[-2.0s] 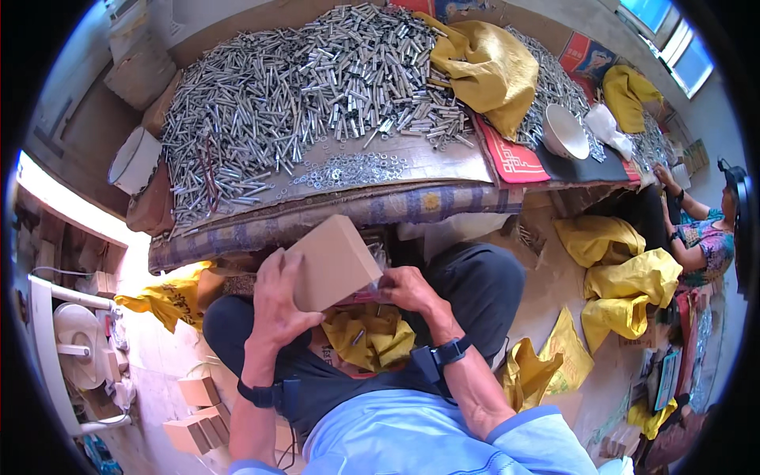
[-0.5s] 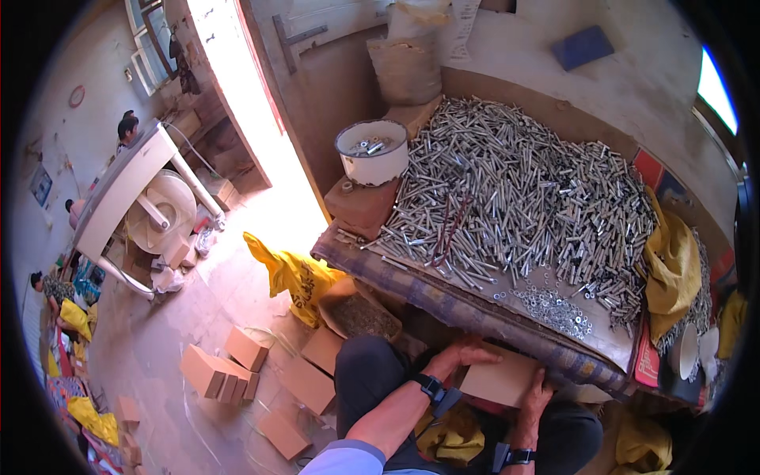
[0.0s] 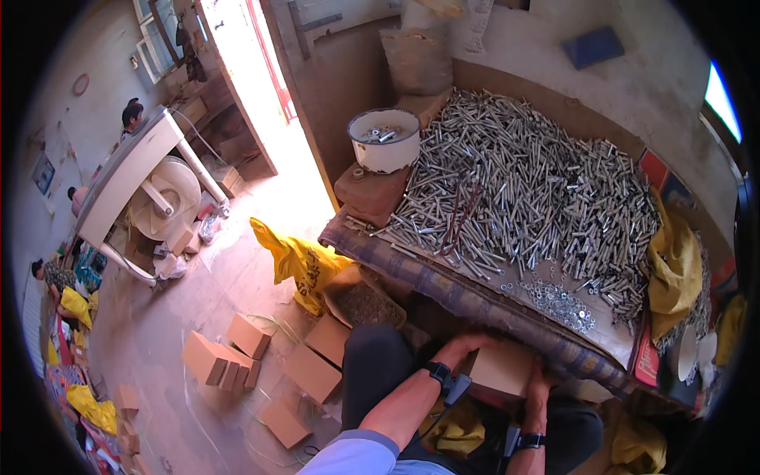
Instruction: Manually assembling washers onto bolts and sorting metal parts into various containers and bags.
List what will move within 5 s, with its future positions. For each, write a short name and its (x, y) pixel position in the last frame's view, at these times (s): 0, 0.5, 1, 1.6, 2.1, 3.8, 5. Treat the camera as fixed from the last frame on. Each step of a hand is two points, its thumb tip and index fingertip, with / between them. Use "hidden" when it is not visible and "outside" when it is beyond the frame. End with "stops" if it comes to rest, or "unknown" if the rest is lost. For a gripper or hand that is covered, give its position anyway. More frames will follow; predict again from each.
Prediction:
closed brown cardboard box: (503, 367) (481, 358) (498, 363) (497, 360) (502, 363) (327, 364) (328, 339)
left hand: (496, 343)/(497, 327) (478, 341)/(465, 345) (475, 338)/(467, 338) (479, 346)/(462, 352) (488, 338)/(477, 342) (314, 369)/(322, 360) (335, 351)/(309, 334)
right hand: (537, 354)/(537, 352) (526, 351)/(523, 360) (523, 354)/(524, 364) (532, 360)/(528, 362) (537, 364)/(523, 368) (587, 359)/(589, 350) (577, 371)/(579, 361)

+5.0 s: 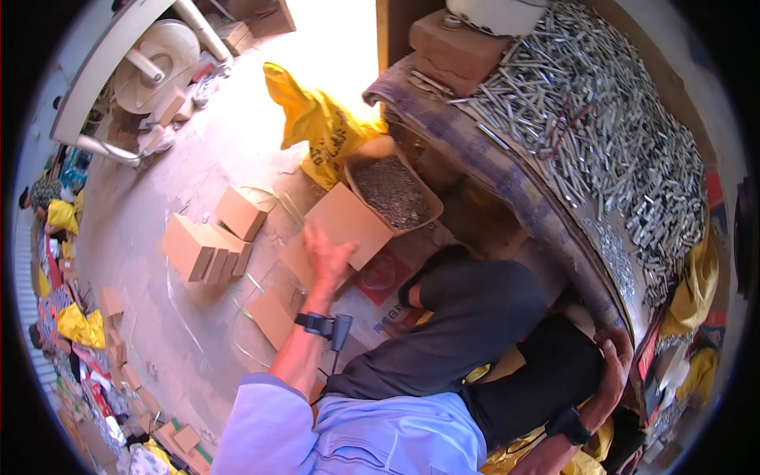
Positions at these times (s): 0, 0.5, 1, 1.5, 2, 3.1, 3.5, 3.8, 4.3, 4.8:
stack of nested cardboard boxes: (204, 251) (204, 251) (200, 246) (205, 250) (211, 254) (215, 271) (215, 281) (216, 296) (221, 303) (222, 301)
small brown cardboard box: (272, 317) (272, 317) (272, 317) (272, 317) (272, 317) (272, 317) (272, 317) (276, 324) (283, 326) (286, 327)
left hand: (354, 241)/(323, 215) (373, 253)/(352, 216) (237, 256)/(207, 242) (206, 247)/(181, 252) (212, 260)/(190, 258) (216, 293)/(190, 282) (217, 289)/(193, 284) (217, 307)/(194, 307) (226, 323)/(196, 319) (224, 299)/(190, 287)

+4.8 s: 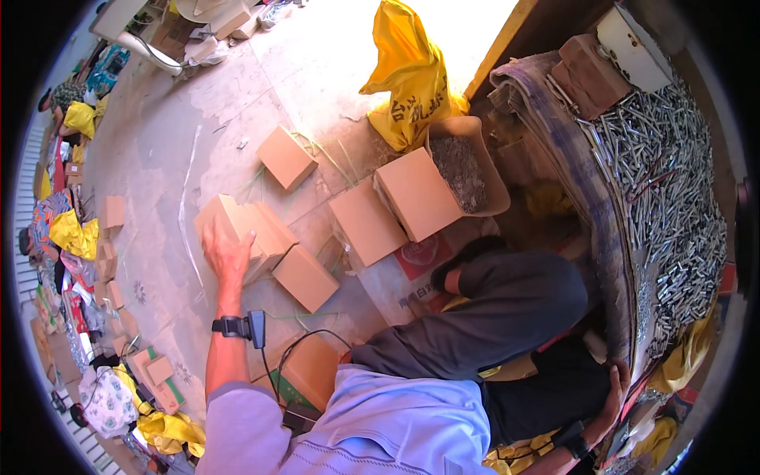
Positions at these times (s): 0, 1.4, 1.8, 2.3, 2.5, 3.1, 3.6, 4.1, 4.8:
brown cardboard box lid: (286, 158) (286, 158) (295, 160) (305, 163) (309, 174) (323, 194) (672, 391) (627, 383) (636, 368)
left hand: (253, 236)/(216, 215) (316, 206)/(312, 186) (314, 189)/(278, 178) (314, 183)/(286, 181) (310, 198)/(280, 191) (301, 232)/(297, 195) (578, 390)/(628, 287) (578, 426)/(620, 358) (618, 361)/(636, 292)
right hand: (615, 366)/(612, 362) (614, 390)/(612, 384) (617, 391)/(616, 384) (611, 400)/(611, 391) (608, 392)/(607, 385) (603, 393)/(601, 388) (618, 404)/(630, 368) (604, 410)/(607, 370) (611, 416)/(613, 374)

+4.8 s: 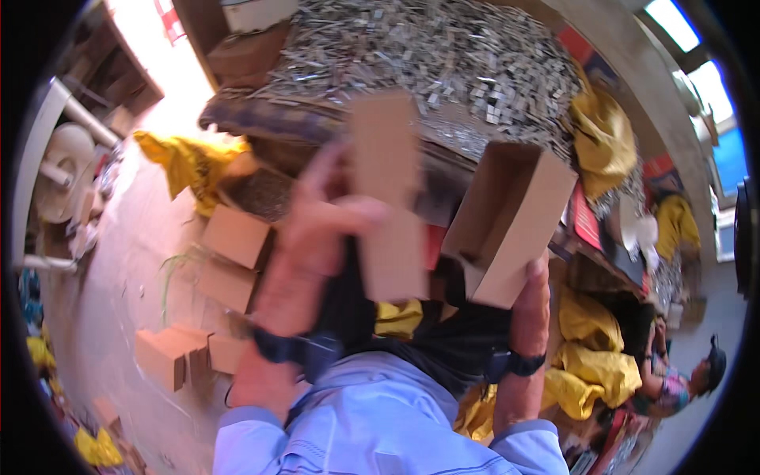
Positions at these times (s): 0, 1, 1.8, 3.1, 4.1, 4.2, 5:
brown cardboard box lid: (387, 196) (228, 257) (231, 264) stops
open brown cardboard box: (508, 221) (549, 237) (452, 269) (430, 256) (417, 239) (413, 242) (401, 259)
left hand: (375, 211)/(370, 143) (237, 280)/(200, 239) (439, 233)/(458, 218) (399, 228)/(394, 206) (438, 306)/(452, 261) (439, 310)/(451, 266) (426, 303)/(436, 289)
right hand: (528, 264)/(510, 226) (581, 278)/(563, 265) (499, 270)/(457, 268) (451, 289)/(466, 251) (441, 278)/(459, 248) (439, 277)/(460, 246) (432, 296)/(444, 250)

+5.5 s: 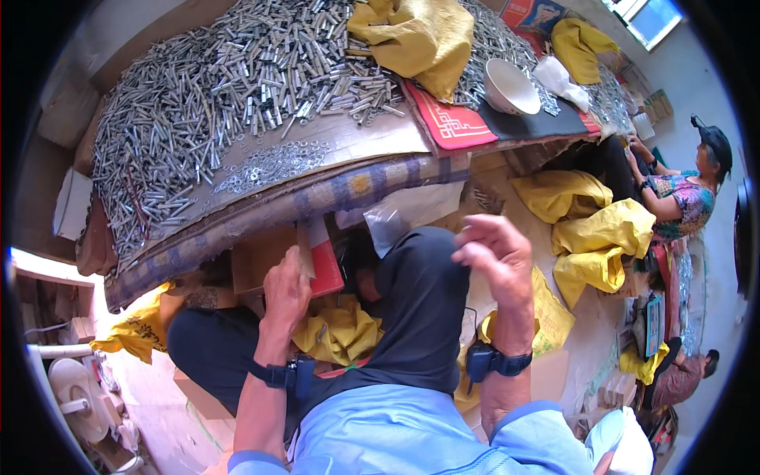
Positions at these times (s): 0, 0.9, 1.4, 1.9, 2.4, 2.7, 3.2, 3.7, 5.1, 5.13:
clear plastic bag: (406, 215) (415, 215) (433, 193) (458, 195) (435, 195) (428, 196) (427, 200) (443, 229) (277, 246) (274, 249)
left hand: (302, 276)/(300, 253) (300, 251)/(291, 229) (399, 213)/(394, 186) (437, 207)/(433, 204) (435, 187)/(430, 192) (427, 175)/(425, 178) (425, 175)/(422, 178) (421, 274)/(411, 276) (277, 320)/(210, 286) (279, 313)/(202, 278)
right hand: (466, 248)/(463, 221) (440, 219)/(439, 219) (452, 196)/(453, 198) (461, 203)/(457, 202) (454, 217)/(458, 230) (454, 221)/(454, 232) (452, 226)/(452, 235) (492, 229)/(483, 222) (315, 253)/(318, 292) (308, 262)/(315, 297)

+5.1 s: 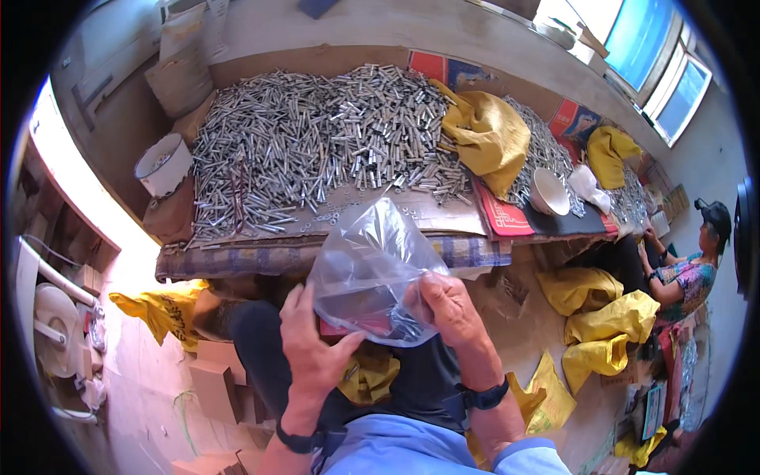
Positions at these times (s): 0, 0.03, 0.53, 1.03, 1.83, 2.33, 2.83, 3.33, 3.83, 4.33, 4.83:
clear plastic bag: (373, 273) (371, 274) (391, 275) (371, 301) (379, 316) (350, 320) (347, 308) (351, 314) (354, 318) (359, 319) (353, 308)
left hand: (351, 332)/(307, 287) (357, 326)/(310, 276) (352, 269)/(338, 247) (311, 288)/(303, 291) (320, 338)/(320, 323) (291, 305)/(302, 301) (303, 297)/(311, 305) (308, 295)/(312, 296) (299, 292)/(291, 292) (312, 307)/(303, 309) (305, 303)/(306, 300)
right hand: (424, 274)/(410, 306) (418, 279)/(406, 310) (397, 330)/(399, 348) (434, 331)/(435, 312) (447, 280)/(444, 281) (402, 333)/(398, 324) (387, 287)/(378, 282) (400, 286)/(400, 281) (397, 282)/(408, 278) (403, 289)/(406, 289) (404, 292)/(406, 291)

